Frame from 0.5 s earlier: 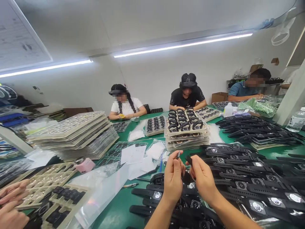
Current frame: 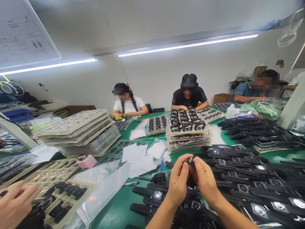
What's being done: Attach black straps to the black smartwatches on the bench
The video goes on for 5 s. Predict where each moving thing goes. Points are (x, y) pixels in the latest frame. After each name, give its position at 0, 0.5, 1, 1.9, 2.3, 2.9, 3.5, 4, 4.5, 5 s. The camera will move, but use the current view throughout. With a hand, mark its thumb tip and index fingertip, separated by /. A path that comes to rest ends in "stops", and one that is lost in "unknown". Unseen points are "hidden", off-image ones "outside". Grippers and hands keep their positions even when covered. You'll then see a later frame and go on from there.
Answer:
black smartwatch with straps: (191, 173) (194, 174) (191, 182) (204, 189) (203, 189) (196, 167) (200, 166) (194, 168) (194, 179) (193, 178)
left hand: (186, 163)/(192, 157) (199, 173)/(200, 162) (190, 164)/(194, 167) (205, 173)/(209, 185) (204, 173)/(210, 187) (194, 168)/(197, 163) (195, 170)/(199, 166) (193, 168)/(194, 170) (195, 169)/(195, 160) (198, 171)/(193, 165)
right hand: (194, 160)/(193, 172) (201, 161)/(191, 157) (190, 162)/(185, 161) (206, 146)/(204, 148) (206, 145)/(204, 148) (192, 158)/(190, 163) (198, 154)/(194, 160) (195, 164)/(189, 166) (188, 164)/(188, 159) (188, 166)/(185, 161)

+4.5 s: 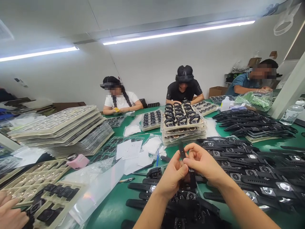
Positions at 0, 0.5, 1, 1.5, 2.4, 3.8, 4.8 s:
black smartwatch with straps: (188, 174) (187, 173) (193, 167) (191, 166) (186, 164) (187, 161) (194, 163)
left hand: (188, 165)/(189, 154) (191, 166)/(187, 159) (192, 174)/(189, 155) (192, 165)/(191, 157) (188, 162)/(186, 154) (183, 157)/(181, 153) (183, 164)/(191, 160)
right hand: (181, 159)/(182, 154) (182, 161)/(178, 156) (201, 150)/(198, 154) (201, 154)/(195, 157) (191, 157)/(187, 159) (182, 161)/(180, 149) (186, 159)/(190, 155)

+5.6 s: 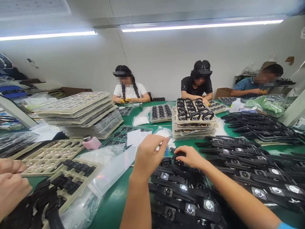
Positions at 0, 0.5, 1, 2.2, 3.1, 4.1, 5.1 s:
black smartwatch with straps: hidden (194, 160) (201, 141) (201, 148) (219, 144) (199, 148) (204, 154)
left hand: (168, 139)/(168, 145) (173, 143)/(174, 150) (186, 146)/(186, 152) (207, 153)/(204, 143) (197, 149)/(194, 133) (197, 143)/(195, 140) (208, 155)/(208, 150)
right hand: (178, 157)/(177, 154) (189, 157)/(190, 155) (200, 142)/(200, 142) (212, 137)/(202, 132) (219, 135)/(212, 136) (210, 147)/(205, 140) (211, 144)/(198, 144)

